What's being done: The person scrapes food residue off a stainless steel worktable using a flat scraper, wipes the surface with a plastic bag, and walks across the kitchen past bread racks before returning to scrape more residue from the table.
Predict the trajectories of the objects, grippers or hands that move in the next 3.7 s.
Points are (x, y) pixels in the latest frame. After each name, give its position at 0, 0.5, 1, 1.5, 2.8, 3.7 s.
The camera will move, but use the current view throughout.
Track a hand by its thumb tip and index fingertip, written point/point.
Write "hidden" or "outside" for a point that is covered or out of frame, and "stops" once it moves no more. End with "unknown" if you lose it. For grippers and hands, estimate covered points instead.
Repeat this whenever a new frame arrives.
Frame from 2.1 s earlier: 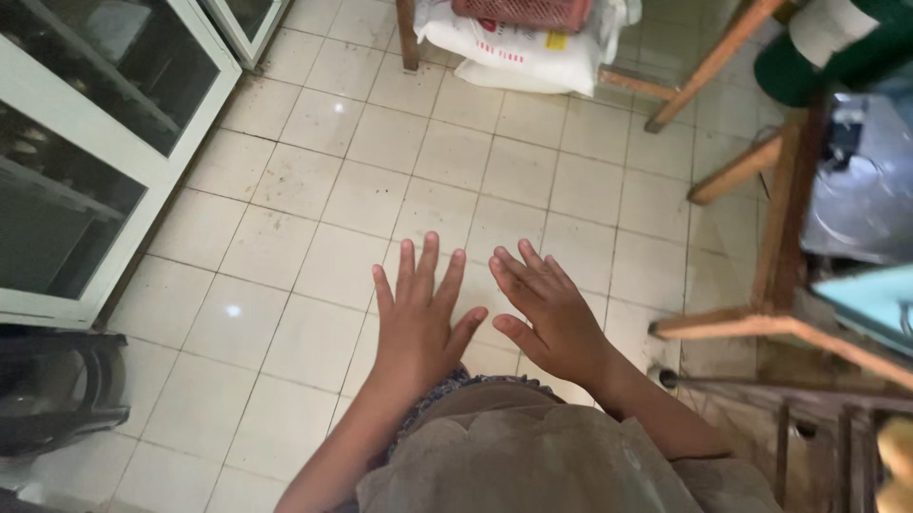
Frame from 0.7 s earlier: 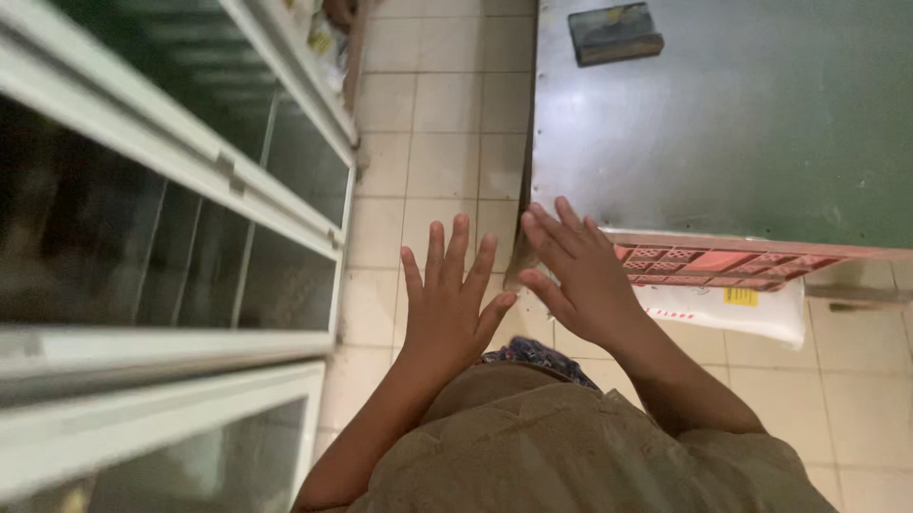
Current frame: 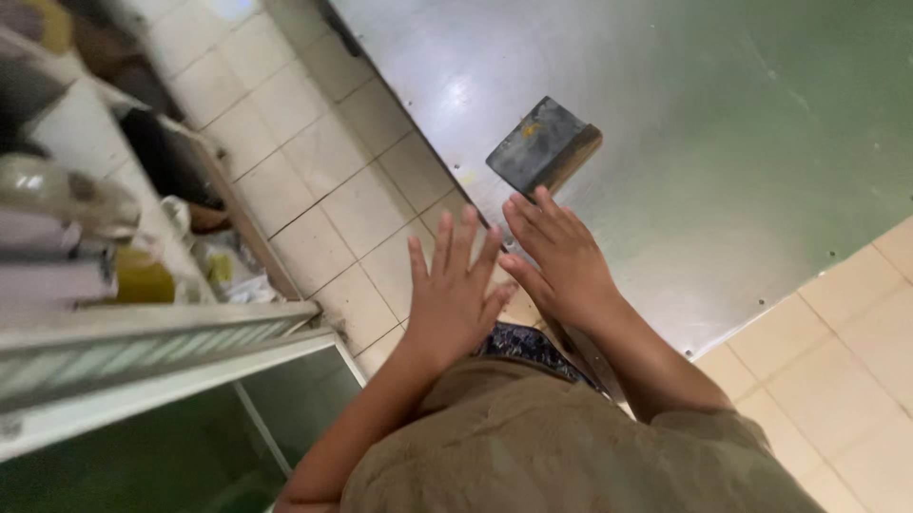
metal bench scraper with wooden handle: (544, 148) (544, 148) (544, 148) (591, 175) (812, 333) (763, 234)
left hand: (515, 287)/(496, 228) (532, 200)/(552, 145) (513, 197)/(549, 166) (532, 193)/(566, 170) (609, 199)/(657, 163) (588, 222)/(653, 167)
right hand: (510, 262)/(514, 208) (534, 207)/(577, 174) (539, 212)/(591, 200) (587, 235)/(628, 230) (770, 374)/(817, 399) (710, 287)/(772, 288)

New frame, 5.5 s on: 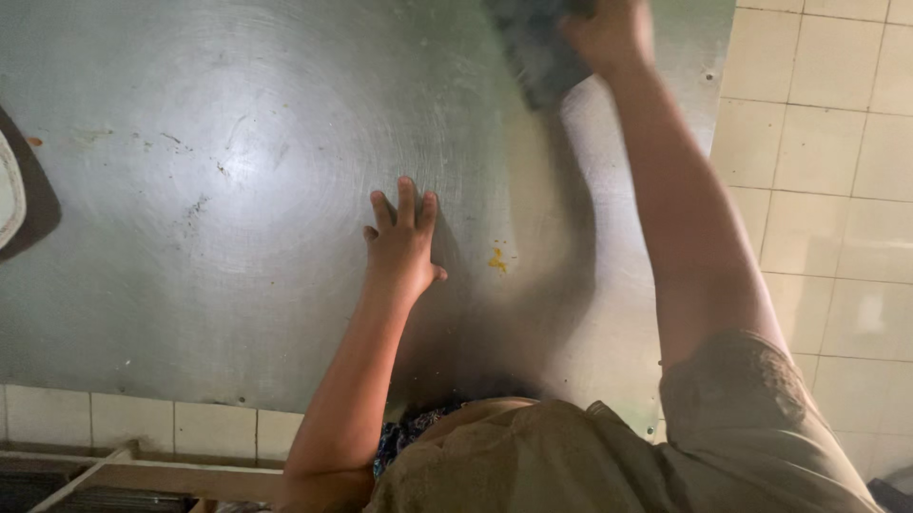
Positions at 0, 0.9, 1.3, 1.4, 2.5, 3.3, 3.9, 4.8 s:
metal bench scraper with wooden handle: hidden (585, 175) (467, 243) (441, 250) (432, 322) (456, 354) (434, 367) (456, 392)
left hand: (440, 277)/(428, 195) (387, 298)/(341, 231) (369, 330)/(334, 260) (363, 334)/(330, 264) (341, 341)/(321, 281) (337, 363)/(327, 305) stops

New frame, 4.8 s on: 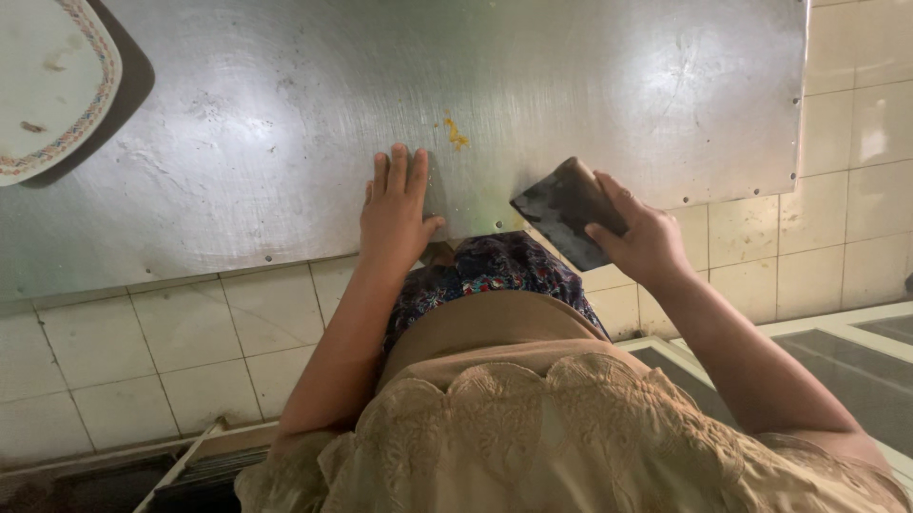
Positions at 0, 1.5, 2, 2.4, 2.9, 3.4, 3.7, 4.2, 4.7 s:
metal bench scraper with wooden handle: (571, 212) (575, 208) (562, 212) (569, 207) (573, 204) (581, 120) (500, 102) outside outside
left hand: (440, 223)/(421, 152) (437, 224)/(418, 153) (437, 223)/(418, 151) (437, 223)/(417, 151) (438, 223)/(420, 151) (439, 219)/(417, 151) (433, 224)/(405, 158) (446, 216)/(409, 153) (443, 205)/(397, 147)
right hand: (597, 223)/(612, 164) (590, 233)/(605, 175) (583, 231)/(607, 172) (581, 234)/(601, 175) (575, 232)/(600, 176) (588, 142)/(628, 80) (522, 119)/(549, 43) outside outside

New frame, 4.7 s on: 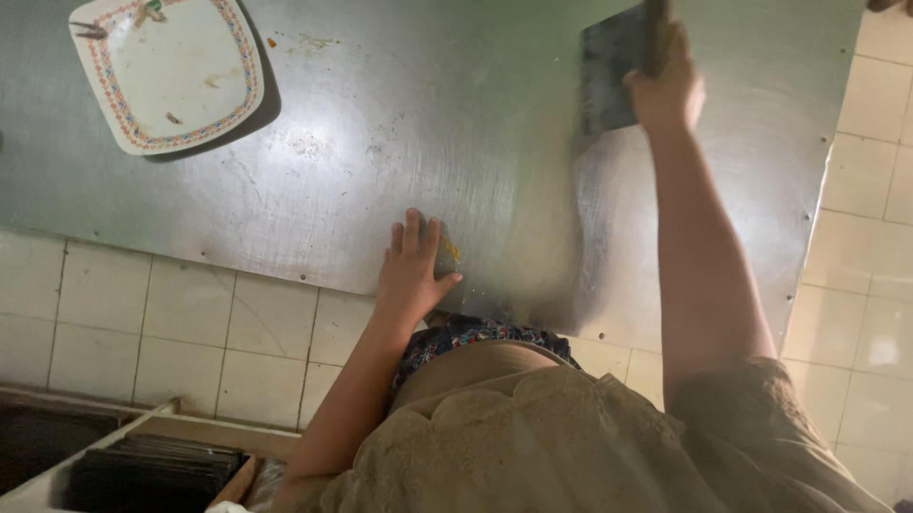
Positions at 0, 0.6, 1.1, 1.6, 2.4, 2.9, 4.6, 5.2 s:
metal bench scraper with wooden handle: (622, 64) (472, 121) (418, 127) (417, 32) (448, 47) (383, 37) hidden (252, 64)
white square plate with patterned rim: (170, 68) (170, 68) (170, 68) (169, 11) outside outside stops
left hand: (457, 279)/(435, 220) (452, 257)/(422, 204) (231, 149)/(243, 140) (197, 94)/(227, 103) (31, 23)/(80, 27) (306, 195)/(294, 154) (338, 218)/(300, 176) (337, 218)/(297, 174)
right hand: (621, 79)/(671, 17) (491, 128)/(500, 64) (433, 127)/(443, 66) (426, 37)/outside (446, 49)/(492, 8) (390, 39)/outside unknown

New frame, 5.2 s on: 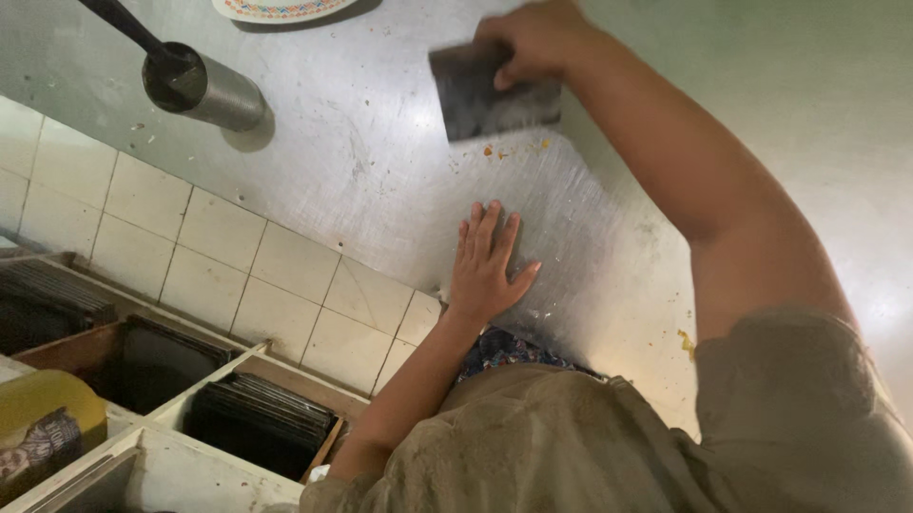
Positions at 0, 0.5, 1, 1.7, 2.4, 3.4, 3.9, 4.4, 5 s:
metal bench scraper with wooden handle: (494, 90) (513, 85) (541, 108) (497, 119) (464, 143) (546, 158) (586, 158) (604, 144) (598, 195)
left hand: (536, 262)/(514, 214) (533, 261)/(513, 214) (530, 259)/(511, 212) (522, 254)/(506, 221) (526, 254)/(505, 218) (515, 249)/(478, 210) (515, 247)/(478, 206) (512, 241)/(474, 199) (522, 245)/(488, 198)
right hand: (494, 78)/(480, 32) (522, 101)/(508, 61) (544, 114)/(537, 74) (502, 126)/(491, 84) (464, 134)/(450, 92) (549, 160)/(545, 118) (589, 159)/(596, 119) (605, 150)/(630, 111) (606, 200)/(642, 174)

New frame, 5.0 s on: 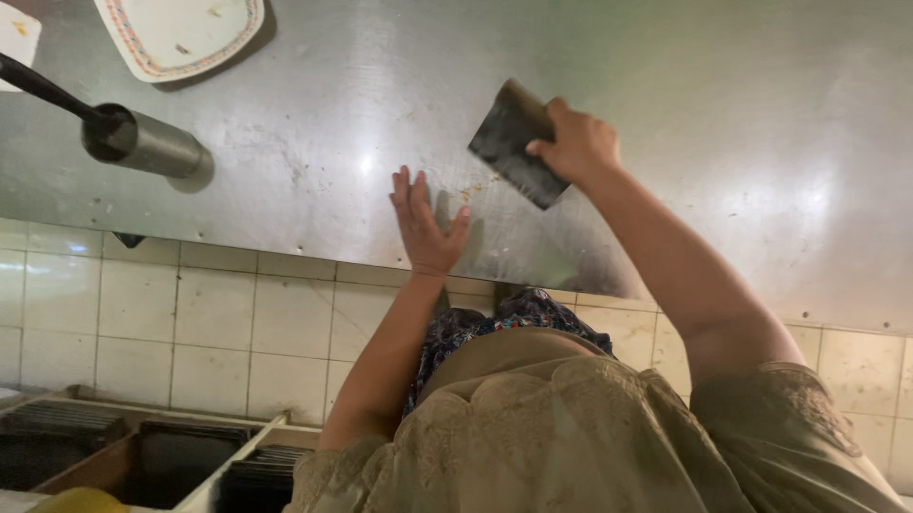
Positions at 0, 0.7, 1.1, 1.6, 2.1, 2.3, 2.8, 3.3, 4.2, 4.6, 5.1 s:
metal bench scraper with wooden handle: (524, 143) (460, 67) (451, 84) (459, 76) (624, 132) (773, 220) (641, 246) (787, 286) (748, 274) (717, 290) (709, 309)
left hand: (467, 204)/(419, 168) (425, 224)/(384, 185) (429, 230)/(389, 188) (424, 227)/(384, 186) (416, 226)/(377, 184) (415, 233)/(384, 188) (499, 272)/(494, 216) (499, 272)/(495, 220) (589, 314)/(612, 252) (610, 315)/(646, 267) (609, 315)/(645, 265)
right hand: (531, 143)/(555, 111) (454, 77)/(480, 43) (451, 90)/(475, 59) (451, 91)/(476, 57) (628, 141)/(677, 123) (766, 225)/(820, 227) (648, 258)/(685, 259) (774, 289)/(828, 303) (731, 289)/(777, 286) (720, 309)/(755, 306) (719, 324)/(755, 320)

